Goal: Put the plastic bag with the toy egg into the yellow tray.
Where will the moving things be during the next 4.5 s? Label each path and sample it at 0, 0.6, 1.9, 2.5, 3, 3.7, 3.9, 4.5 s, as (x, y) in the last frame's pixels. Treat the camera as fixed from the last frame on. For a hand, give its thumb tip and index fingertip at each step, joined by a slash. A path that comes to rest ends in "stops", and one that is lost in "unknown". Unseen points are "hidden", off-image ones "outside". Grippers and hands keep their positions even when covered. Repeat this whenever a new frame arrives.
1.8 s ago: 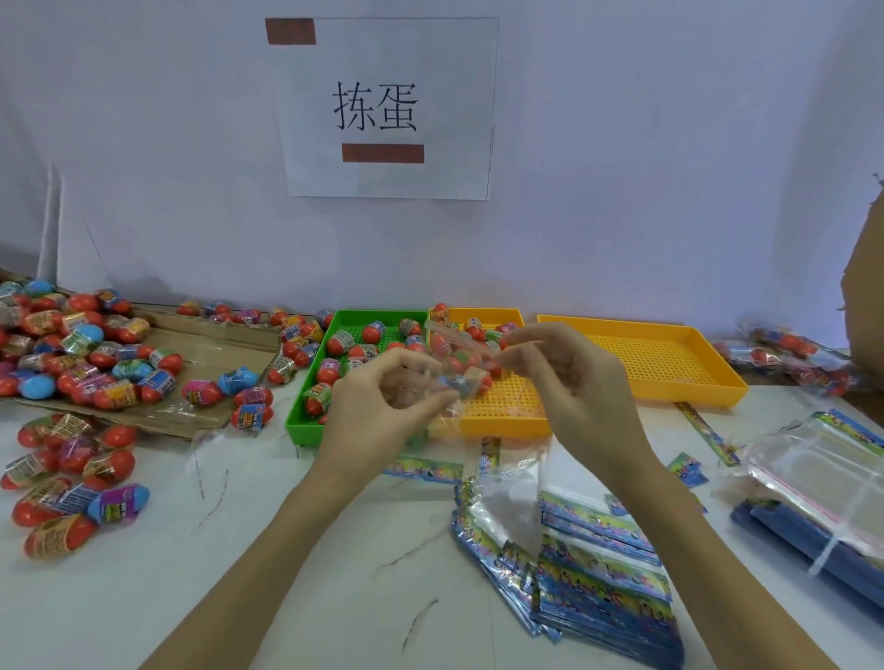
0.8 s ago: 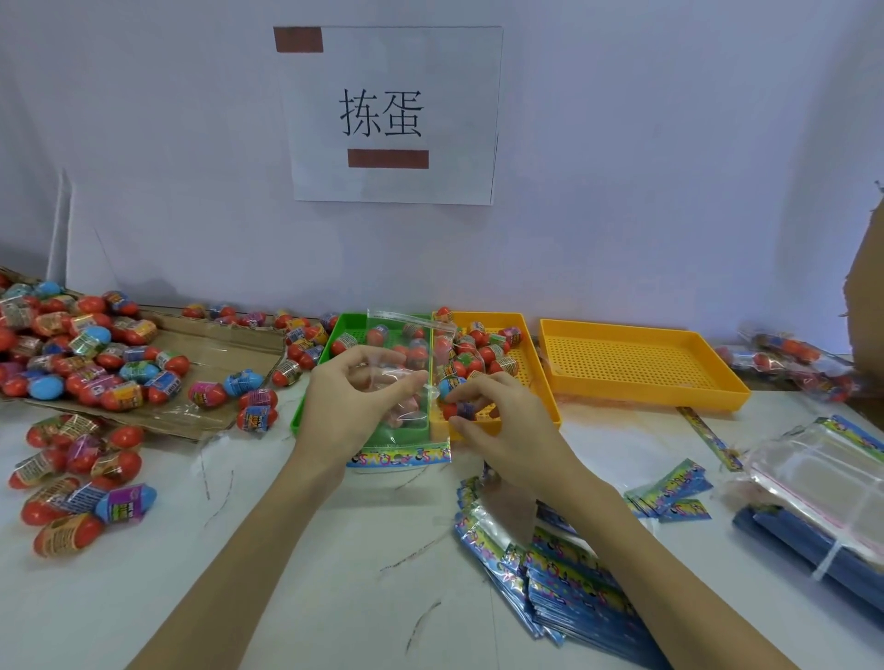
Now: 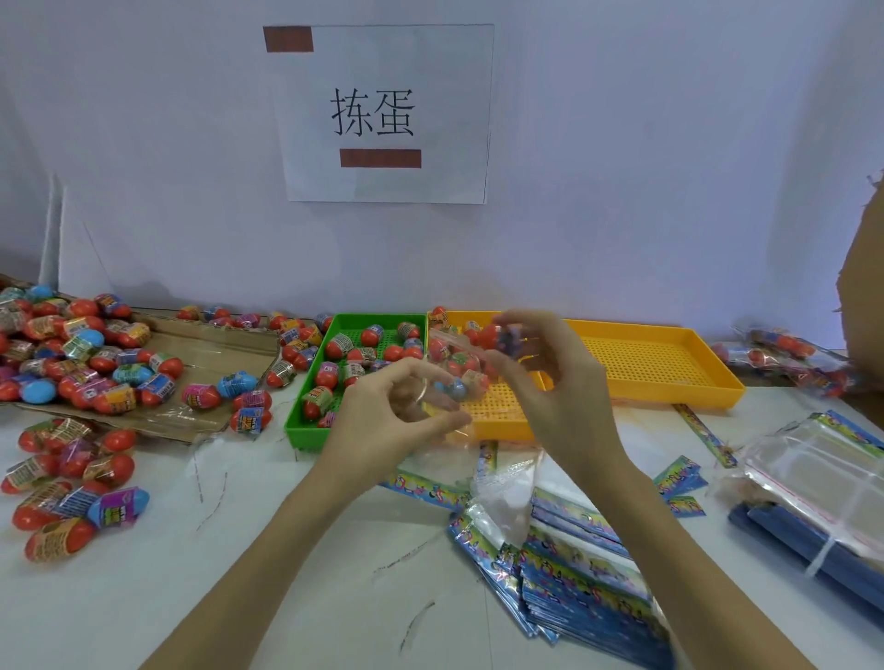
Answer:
clear plastic bag with colorful header: (445, 421) (444, 435) (398, 410) (437, 404) (445, 410) (443, 412) stops
red toy egg with blue wrapper: (500, 338) (448, 387) hidden (414, 435) (421, 443) hidden hidden hidden
red toy egg with orange wrapper: hidden hidden (490, 390) (493, 360) (500, 332) (473, 360) (460, 379) (474, 370)
left hand: (467, 420)/(451, 384) (471, 406)/(463, 376) (411, 355)/(415, 364) (442, 397)/(428, 360) (454, 405)/(437, 368) (463, 415)/(448, 366) (464, 412)/(451, 367) (465, 404)/(454, 355)
right hand: (491, 352)/(498, 320) (465, 394)/(459, 367) (481, 389)/(469, 384) (479, 371)/(491, 353) (489, 354)/(499, 326) (466, 378)/(467, 345) (459, 391)/(459, 369) (472, 388)/(466, 360)

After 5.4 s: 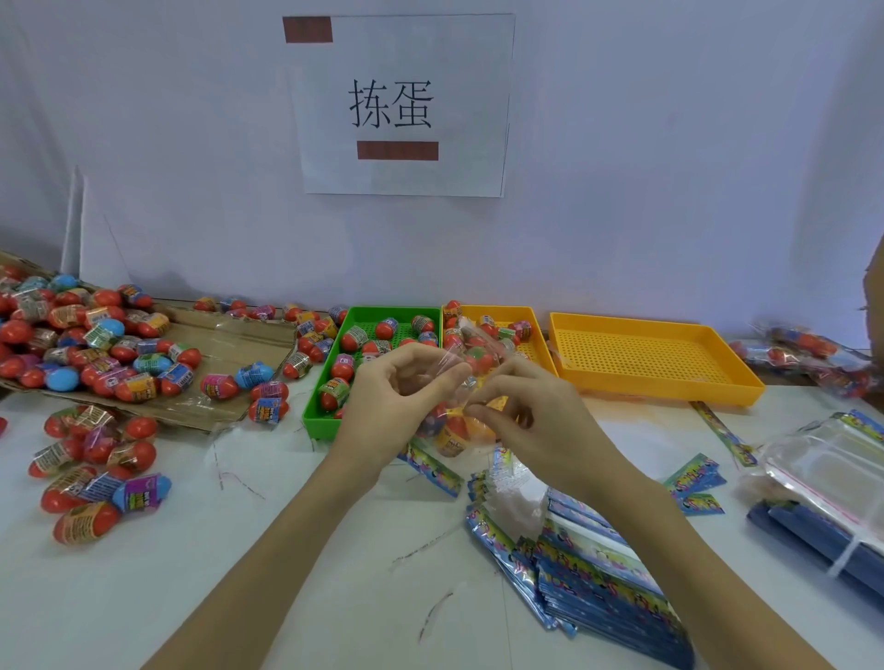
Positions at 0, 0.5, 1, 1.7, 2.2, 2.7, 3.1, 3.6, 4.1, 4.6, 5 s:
clear plastic bag with colorful header: (453, 412) (404, 366) (423, 371) (454, 407) (452, 416) (368, 372) (348, 363) (374, 366) (450, 402) (459, 406) (456, 409)
red toy egg with orange wrapper: (454, 432) (409, 389) (422, 398) (455, 426) (452, 434) (387, 381) (361, 369) (388, 377) (462, 428) (465, 431) (458, 432)
blue toy egg: (462, 384) (462, 384) (466, 386) (488, 345) (447, 385) (346, 343) (314, 336) (348, 341) (429, 384) (442, 388) (440, 387)
red toy egg with pink wrapper: hidden hidden hidden hidden hidden (412, 412) (405, 399) (461, 366) (540, 317) (485, 354) (489, 357)
left hand: (466, 370)/(458, 360) (412, 355)/(391, 327) (427, 368)/(410, 340) (473, 407)/(461, 353) (476, 399)/(470, 362) (374, 337)/(350, 336) (343, 328)/(318, 322) (377, 335)/(356, 328) (464, 383)/(440, 363) (484, 392)/(466, 357) (478, 391)/(469, 350)
right hand: (472, 408)/(468, 409) (498, 381)/(478, 357) (462, 404)/(455, 399) (503, 363)/(501, 329) (487, 378)/(459, 361) (418, 416)/(401, 401) (407, 428)/(390, 412) (448, 377)/(454, 354) (529, 328)/(549, 309) (493, 368)/(487, 337) (498, 371)/(490, 338)

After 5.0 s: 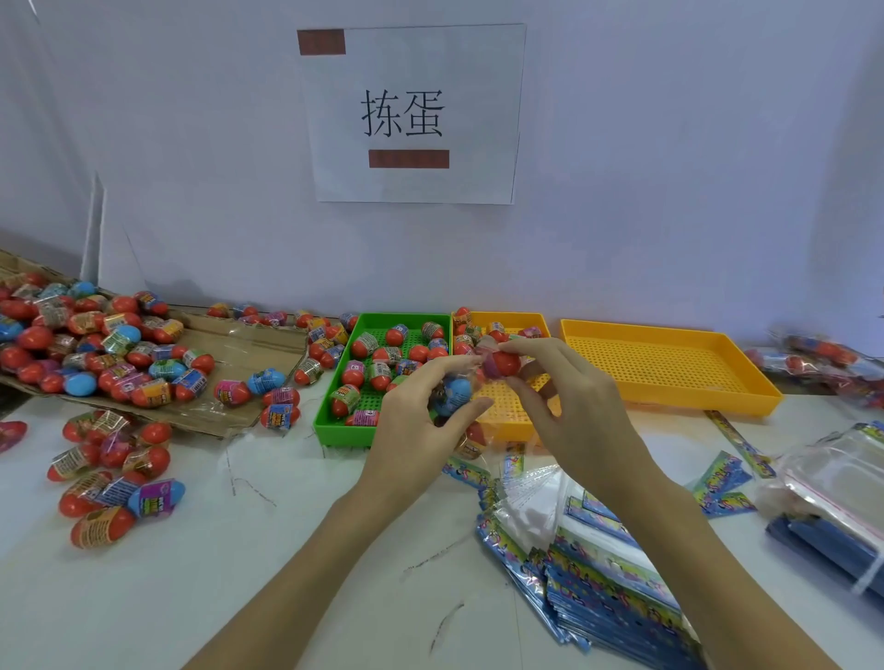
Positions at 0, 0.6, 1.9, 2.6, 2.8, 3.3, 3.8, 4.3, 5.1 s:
clear plastic bag with colorful header: (467, 417) (476, 430) (458, 475) (451, 459) (452, 450) (475, 433) (524, 421) (515, 439) (519, 436)
red toy egg with blue wrapper: hidden hidden hidden hidden hidden (454, 457) (511, 456) hidden hidden
red toy egg with orange wrapper: (470, 441) (472, 449) hidden hidden hidden (487, 463) (544, 456) hidden hidden
blue toy egg: (452, 395) (464, 396) hidden hidden hidden (456, 428) (500, 433) (507, 440) (509, 438)
red toy egg with pink wrapper: (500, 365) (504, 384) (467, 483) (462, 463) (459, 450) (497, 423) (539, 418) stops
left hand: (489, 399)/(480, 358) (490, 394)/(488, 350) (511, 421)/(508, 425) (490, 379)/(483, 390) (465, 363)/(465, 391) (463, 355)/(485, 378) (485, 379)/(491, 387) (476, 378)/(495, 400) (487, 403)/(504, 393)
right hand: (509, 379)/(501, 346) (496, 407)/(496, 373) (530, 370)/(513, 348) (545, 348)/(523, 380) (478, 420)/(485, 441) (539, 359)/(526, 380) (564, 339)/(558, 324) (498, 385)/(497, 374) (509, 390)/(512, 385)

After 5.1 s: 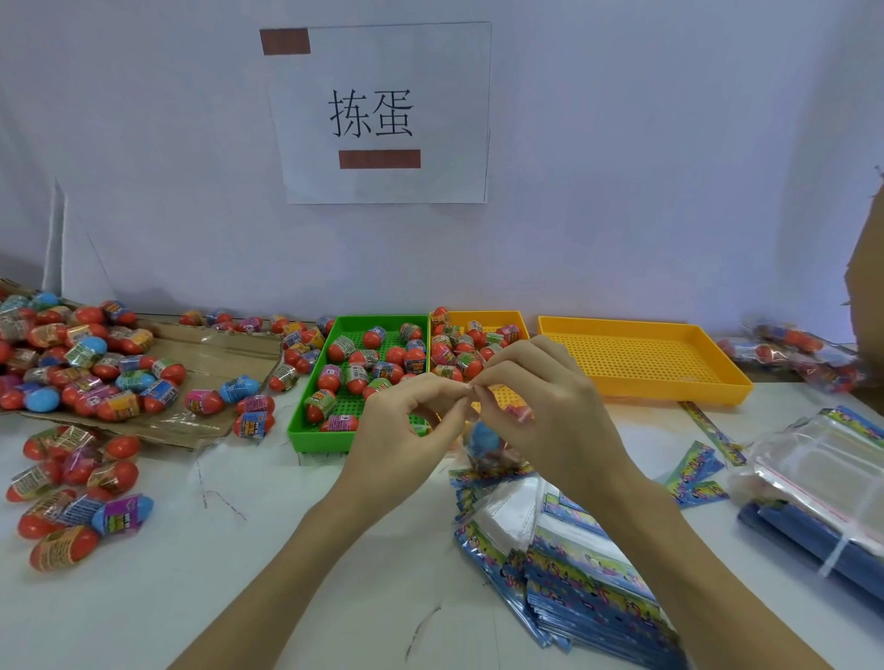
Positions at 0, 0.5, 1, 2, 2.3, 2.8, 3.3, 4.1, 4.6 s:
blue toy egg: (483, 438) (484, 441) (481, 441) (464, 428) (463, 429) (463, 428) (470, 426) (464, 423) (465, 421)
red toy egg with pink wrapper: (518, 416) hidden hidden (499, 417) (498, 416) (498, 417) (505, 415) stops
left hand: (461, 403)/(477, 393) (461, 404)/(475, 395) (460, 403)/(474, 394) (434, 386)/(450, 379) (435, 387)/(450, 377) (435, 387)/(450, 377) (452, 388)/(456, 377) (444, 387)/(445, 375) (439, 392)/(444, 371)
right hand: (482, 389)/(485, 385) (480, 390)/(477, 380) (479, 394)/(479, 385) (632, 354)/(619, 353) (615, 335)/(595, 335) (583, 363)/(562, 364) (520, 381)/(512, 381) (528, 381)/(516, 383) (533, 388)/(520, 380)

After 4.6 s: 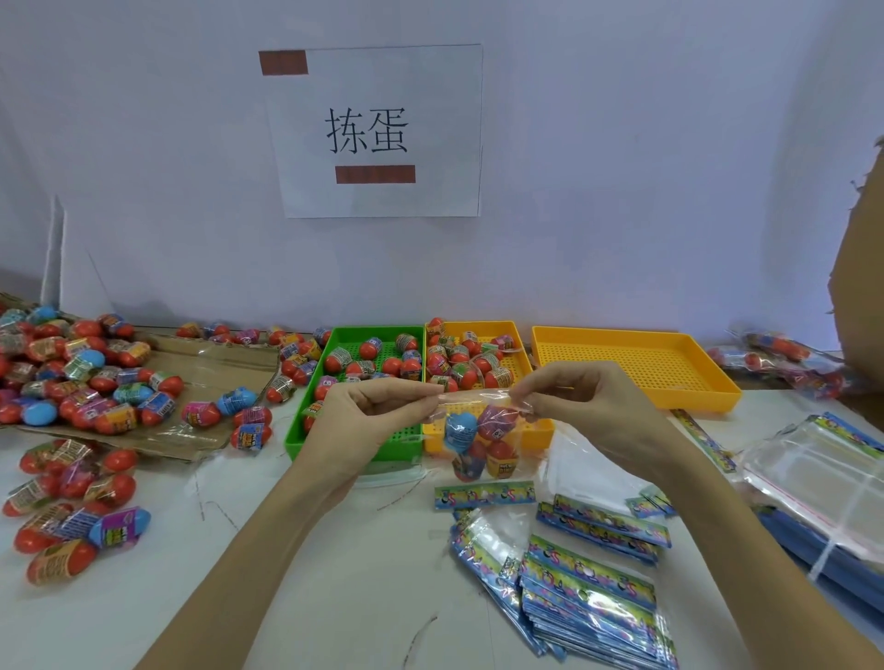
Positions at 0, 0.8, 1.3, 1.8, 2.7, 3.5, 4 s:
clear plastic bag with colorful header: (482, 445) (475, 443) (475, 441) (479, 446) (463, 426) (471, 355) (453, 360)
red toy egg with blue wrapper: (470, 461) (462, 461) (463, 458) (476, 472) (486, 444) (493, 366) (480, 369)
red toy egg with orange wrapper: (501, 459) (493, 460) (492, 457) (500, 449) (482, 408) (489, 333) (475, 337)
blue toy egg: (460, 431) (454, 429) (453, 428) (446, 449) (448, 452) (459, 380) (446, 385)
red toy egg with pink wrapper: (497, 420) (490, 422) (489, 419) (471, 417) (444, 410) (446, 346) (437, 348)
left hand: (434, 403)/(439, 382) (423, 402)/(437, 398) (437, 403)/(436, 384) (452, 404)/(458, 408) (432, 382)/(434, 395) (446, 385)/(433, 361) (421, 385)/(419, 364)
right hand: (526, 398)/(514, 390) (536, 403)/(509, 409) (513, 406)/(519, 387) (487, 388)/(479, 364) (497, 374)/(470, 389) (520, 375)/(507, 364) (514, 378)/(502, 363)

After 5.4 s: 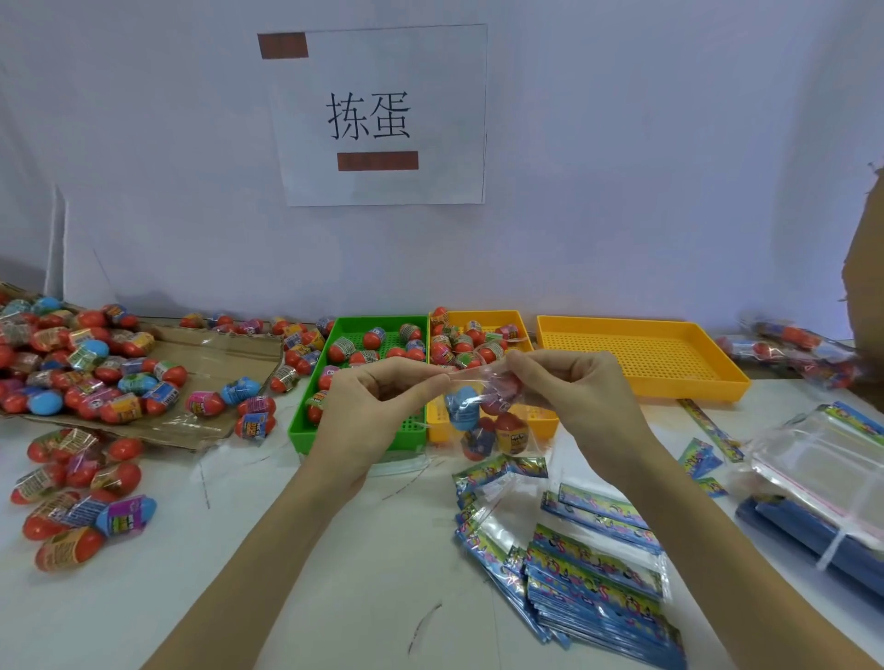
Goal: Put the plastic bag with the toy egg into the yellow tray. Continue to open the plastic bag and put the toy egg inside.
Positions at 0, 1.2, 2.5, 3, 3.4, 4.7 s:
clear plastic bag with colorful header: (489, 419) (471, 404) (463, 397) (781, 327) stops
red toy egg with blue wrapper: (478, 441) (454, 414) (443, 410) hidden hidden hidden
red toy egg with orange wrapper: (511, 434) (451, 379) (447, 377) hidden hidden hidden
blue toy egg: (463, 407) (491, 422) (481, 420) hidden hidden hidden
clear plastic bag with colorful header: hidden hidden hidden hidden (580, 476) (494, 366)
left hand: (447, 380)/(448, 370) (431, 368)/(429, 376) (385, 345)/(408, 348) (498, 435)/(500, 415) (569, 507)/(583, 459) (432, 380)/(442, 376)
right hand: (516, 357)/(499, 364) (522, 359)/(520, 325) (501, 399)/(487, 414) (583, 338)/(568, 338) (574, 363)/(561, 371) (536, 373)/(519, 364)

